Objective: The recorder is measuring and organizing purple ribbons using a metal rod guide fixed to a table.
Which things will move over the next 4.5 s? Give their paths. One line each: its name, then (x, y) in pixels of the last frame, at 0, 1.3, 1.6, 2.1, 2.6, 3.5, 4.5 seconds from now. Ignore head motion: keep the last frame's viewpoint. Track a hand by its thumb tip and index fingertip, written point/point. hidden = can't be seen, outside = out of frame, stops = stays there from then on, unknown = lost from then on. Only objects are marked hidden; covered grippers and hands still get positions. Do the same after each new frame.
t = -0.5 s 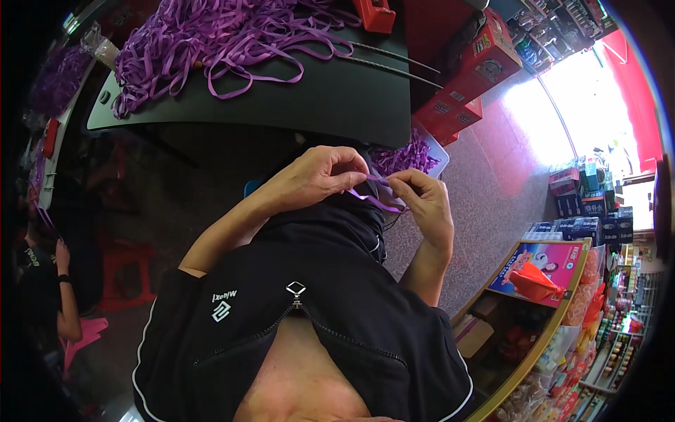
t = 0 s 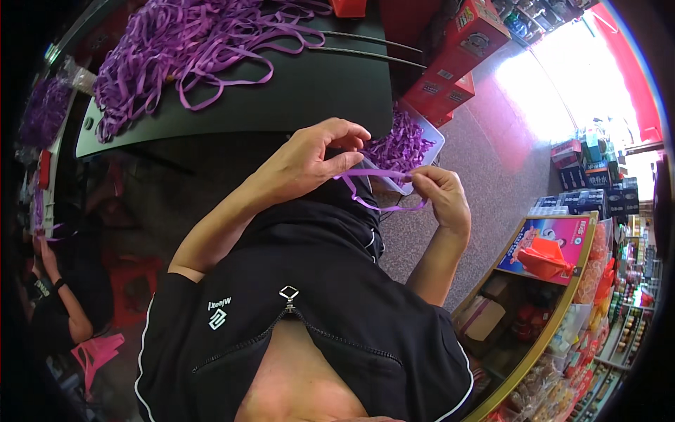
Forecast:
purple ribbon loop: (380, 177) (406, 59) (405, 64) (404, 68) (395, 83) (389, 90) (385, 95)
left hand: (360, 156)/(365, 146) (410, 45)/(409, 43) (405, 51)/(403, 50) stops
right hand: (414, 177)/(408, 179) (412, 65)/(405, 62) (411, 64)/(405, 62) (398, 76)/(396, 72) (382, 118)/(382, 117) (385, 112)/(384, 113) (369, 128)/(373, 128)

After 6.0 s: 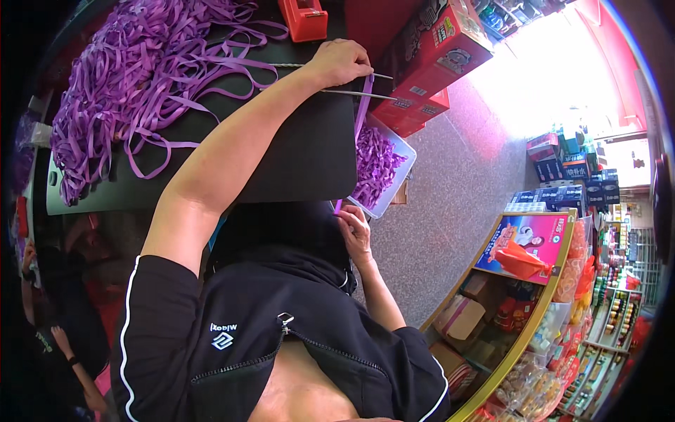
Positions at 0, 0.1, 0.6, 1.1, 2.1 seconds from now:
purple ribbon loop: (359, 127) (358, 126) (382, 163) (411, 95) (374, 67)
left hand: (369, 72)/(361, 68) (368, 71)/(360, 68) (368, 72)/(360, 68) (369, 73)/(361, 70) (356, 82)/(363, 80)
right hand: (339, 220)/(339, 214) (338, 221)/(339, 215) (392, 252)/(392, 244) (488, 128)/(472, 103) (371, 20)/(362, 17)

